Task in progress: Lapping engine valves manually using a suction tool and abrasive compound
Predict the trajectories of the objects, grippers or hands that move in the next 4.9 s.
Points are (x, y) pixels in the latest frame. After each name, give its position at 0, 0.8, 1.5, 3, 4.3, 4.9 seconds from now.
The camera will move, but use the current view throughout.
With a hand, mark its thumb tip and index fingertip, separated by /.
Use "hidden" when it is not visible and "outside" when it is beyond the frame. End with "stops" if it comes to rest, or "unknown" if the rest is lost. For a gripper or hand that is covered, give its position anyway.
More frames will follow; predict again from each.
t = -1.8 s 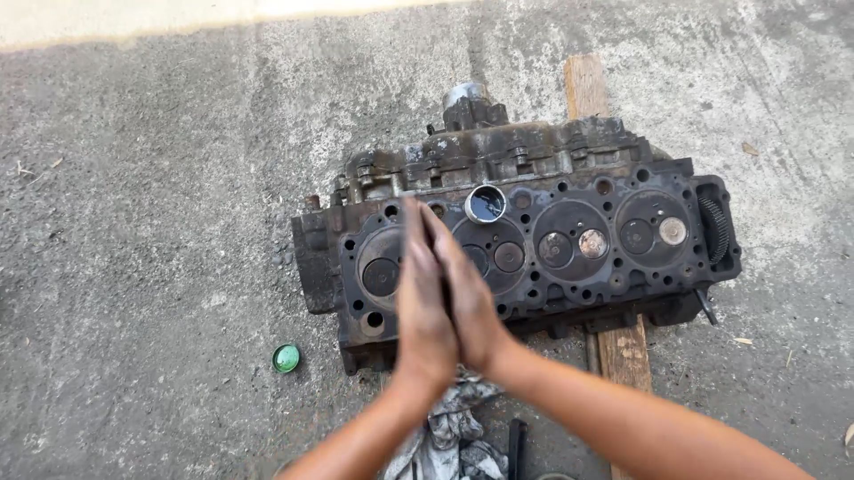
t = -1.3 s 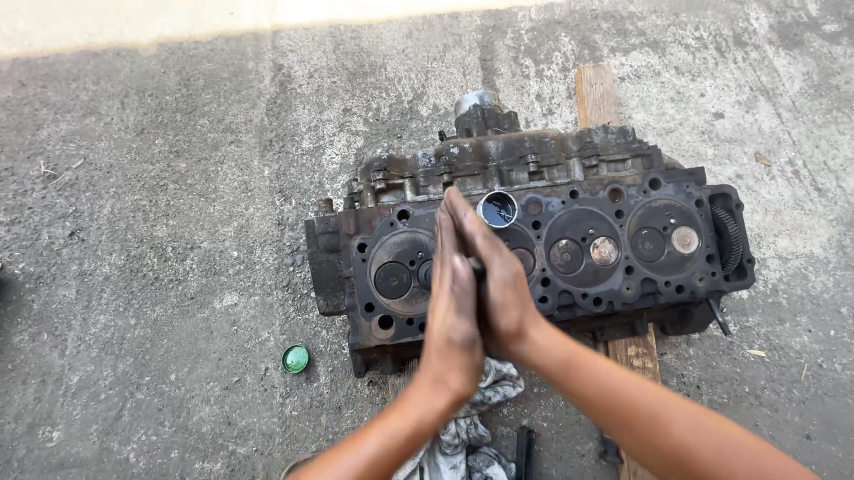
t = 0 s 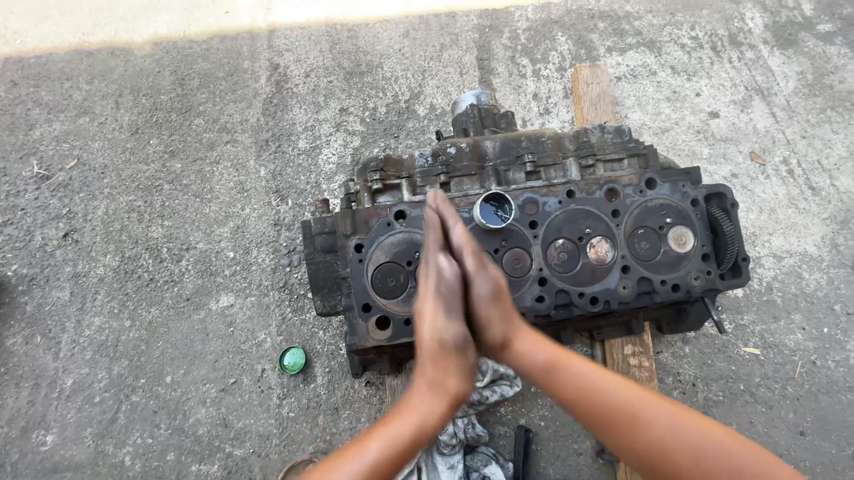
wooden-handled suction lapping tool: hidden (463, 263) (446, 268) (438, 283) (427, 281) (420, 282)
left hand: (444, 247)/(432, 205) (456, 272)/(448, 219) (388, 312)/(378, 263) (416, 248)/(409, 191) (407, 243)/(396, 187) (416, 241)/(411, 207)
right hand: (461, 240)/(439, 201) (486, 202)/(442, 175) (425, 286)/(434, 262) (475, 202)/(458, 155) (450, 261)/(436, 219) (480, 233)/(452, 196)

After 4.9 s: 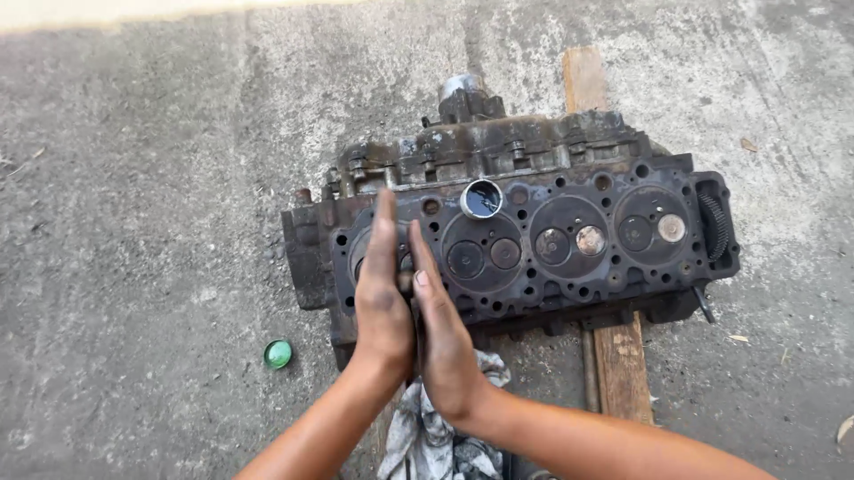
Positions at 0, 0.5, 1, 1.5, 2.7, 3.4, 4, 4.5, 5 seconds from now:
wooden-handled suction lapping tool: (406, 279) (447, 267) (404, 276) (443, 272) (415, 268) (421, 270) (419, 279) (447, 270) (443, 279)
left hand: (399, 238)/(397, 202) (424, 265)/(426, 209) (393, 231)/(389, 188) (427, 268)/(419, 213) (401, 234)/(398, 187) (394, 230)/(394, 184) (402, 234)/(403, 188) (430, 261)/(421, 207) (421, 242)/(421, 186)
right hand: (466, 229)/(439, 191) (441, 226)/(434, 182) (440, 281)/(423, 230) (443, 229)/(433, 188) (438, 251)/(418, 207) (435, 248)/(419, 205) (452, 237)/(434, 197) (460, 220)/(441, 181) (441, 257)/(427, 213)

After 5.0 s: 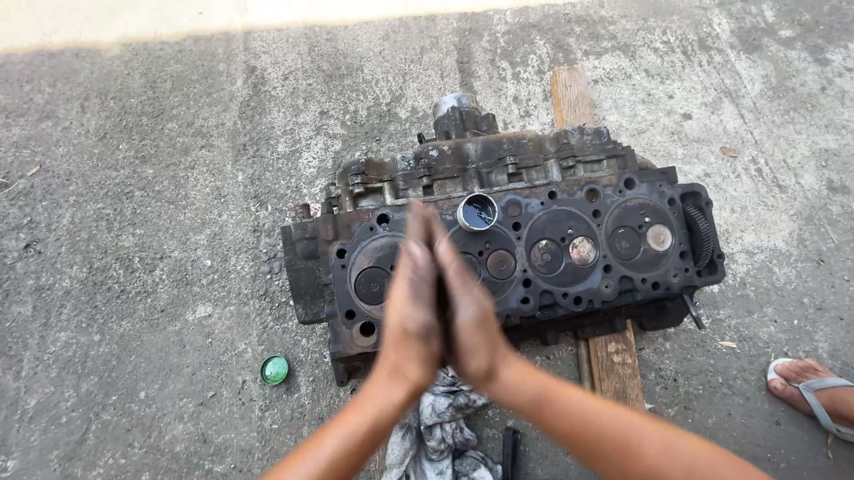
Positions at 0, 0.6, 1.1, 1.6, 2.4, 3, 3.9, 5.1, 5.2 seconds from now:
wooden-handled suction lapping tool: (439, 283) (430, 271) (417, 261) (438, 274) (426, 286) (393, 280) (426, 286) (404, 274) (424, 274)
small tin of lapping compound: (478, 212) (478, 212) (478, 212) (478, 212) (519, 203) stops
left hand: (418, 247)/(416, 192) (423, 283)/(408, 228) (400, 231)/(403, 185) (440, 290)/(424, 229) (422, 305)/(443, 272) (374, 232)/(375, 176) (443, 300)/(448, 270) (420, 279)/(410, 216) (427, 292)/(416, 228)
right hand: (438, 261)/(421, 218) (429, 234)/(412, 193) (437, 249)/(416, 211) (445, 222)/(417, 189) (509, 220)/(524, 176) (433, 271)/(399, 204) (471, 276)/(441, 257) (442, 224)/(420, 180) (446, 226)/(420, 178)

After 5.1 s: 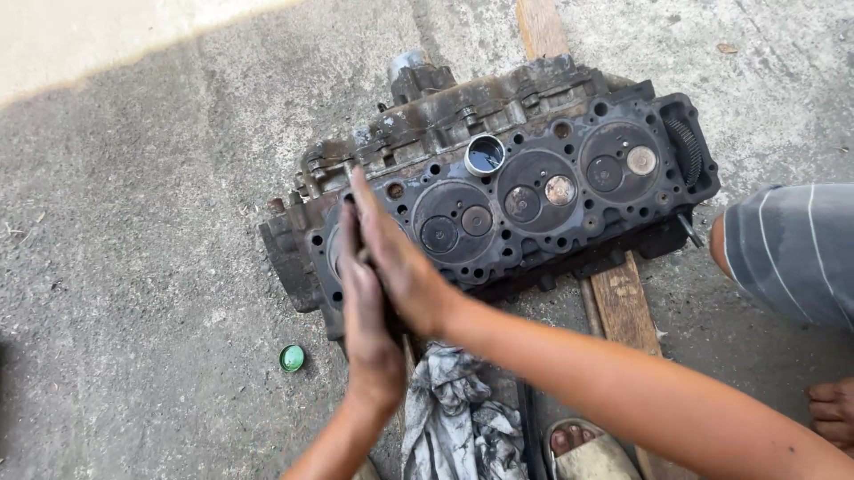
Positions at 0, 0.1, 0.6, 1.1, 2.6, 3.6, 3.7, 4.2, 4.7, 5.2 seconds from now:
wooden-handled suction lapping tool: (364, 259) (384, 255) (357, 259) (387, 268) (198, 331) (376, 448) (377, 447) (398, 431) (424, 407) (426, 428)
metal engine valve: hidden hidden (400, 250) (401, 257) (379, 278) (375, 320) (375, 313) (397, 298) (451, 310) (459, 319)
stained white rag: (455, 416) (455, 416) (455, 416) (455, 416) (455, 416) (439, 435) (430, 449) (470, 404) (403, 368) (422, 365)
left hand: (360, 264)/(354, 201) (370, 274)/(364, 212) (310, 240)/(319, 181) (438, 377)/(408, 325) (313, 298)/(310, 294) (382, 397)/(397, 375) (384, 390)/(397, 369) (407, 383)/(415, 358) (443, 393)/(418, 353) (447, 396)/(444, 371)
right hand: (379, 203)/(364, 162) (377, 205)/(361, 160) (369, 252)/(358, 199) (454, 241)/(424, 217) (489, 303)/(480, 281) (478, 414)/(468, 419) (490, 406)/(471, 400) (525, 382)/(489, 351) (452, 395)/(430, 351) (480, 362)/(458, 333)

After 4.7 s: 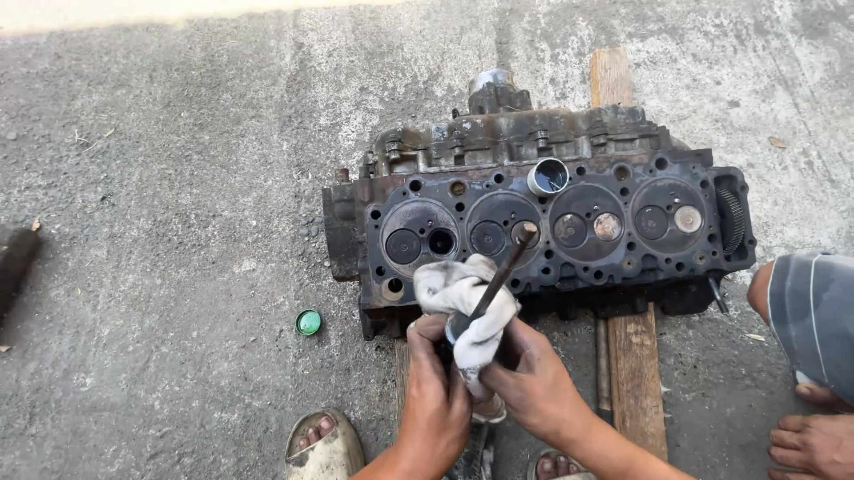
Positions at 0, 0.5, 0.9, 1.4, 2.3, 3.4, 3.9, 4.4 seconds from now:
wooden-handled suction lapping tool: (448, 371) (451, 387) (437, 378) (449, 385) (471, 398) hidden (464, 373) (453, 403)
metal engine valve: (492, 289) (501, 297) (442, 272) (477, 268) (516, 293) (478, 274) (475, 269) (492, 293)
stained white rag: (470, 309) (477, 318) (505, 326) (508, 311) (473, 308) stops
left hand: (466, 364)/(451, 322) (474, 364)/(474, 342) (439, 339)/(455, 319) (451, 347)/(465, 322) (468, 360)/(498, 369) (462, 361)/(470, 333) (452, 348)/(475, 348) (450, 363)/(476, 376)
right hand: (475, 367)/(461, 325) (502, 347)/(488, 316) (518, 329)/(507, 301) (516, 340)/(505, 311) (493, 323)/(480, 293) (498, 339)/(481, 305) (491, 345)/(469, 311) (490, 336)/(465, 304)

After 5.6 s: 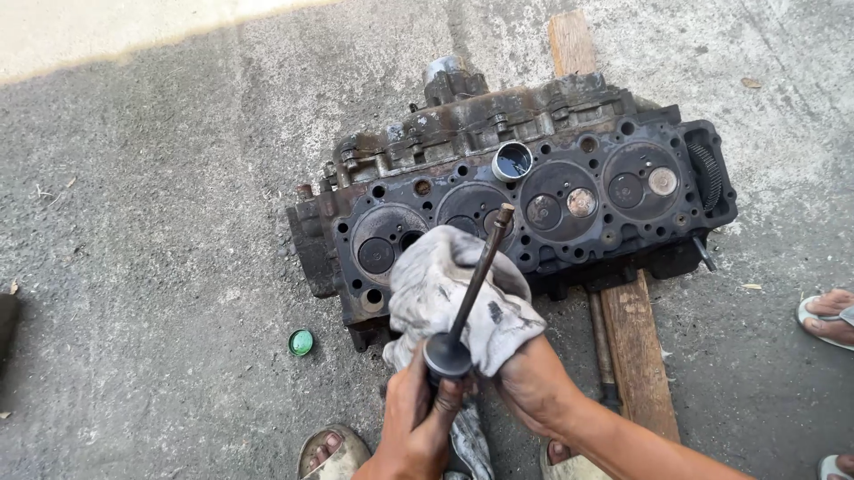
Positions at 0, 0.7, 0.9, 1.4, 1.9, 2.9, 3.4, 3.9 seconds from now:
wooden-handled suction lapping tool: (435, 397) (442, 401) (444, 402) (449, 405) (426, 401) (432, 408) (424, 410) (417, 412)
metal engine valve: (474, 289) (451, 273) (453, 272) (481, 285) (445, 275) (458, 277) (444, 270) (442, 283)
stained white rag: (456, 297) (468, 294) (466, 300) (462, 293) (467, 303) (459, 307) (464, 307) (445, 324)
left hand: (458, 375)/(467, 358) (430, 350)/(438, 332) (436, 348)/(438, 326) (438, 357)/(464, 353) (412, 347)/(454, 366) (423, 353)/(461, 368) (436, 351)/(449, 338) (413, 361)/(445, 367)
right hand: (461, 330)/(427, 301) (476, 321)/(436, 293) (462, 328)/(433, 296) (465, 331)/(446, 298) (474, 347)/(460, 312) (465, 350)/(450, 319) (464, 348)/(450, 338) (487, 325)/(460, 320)

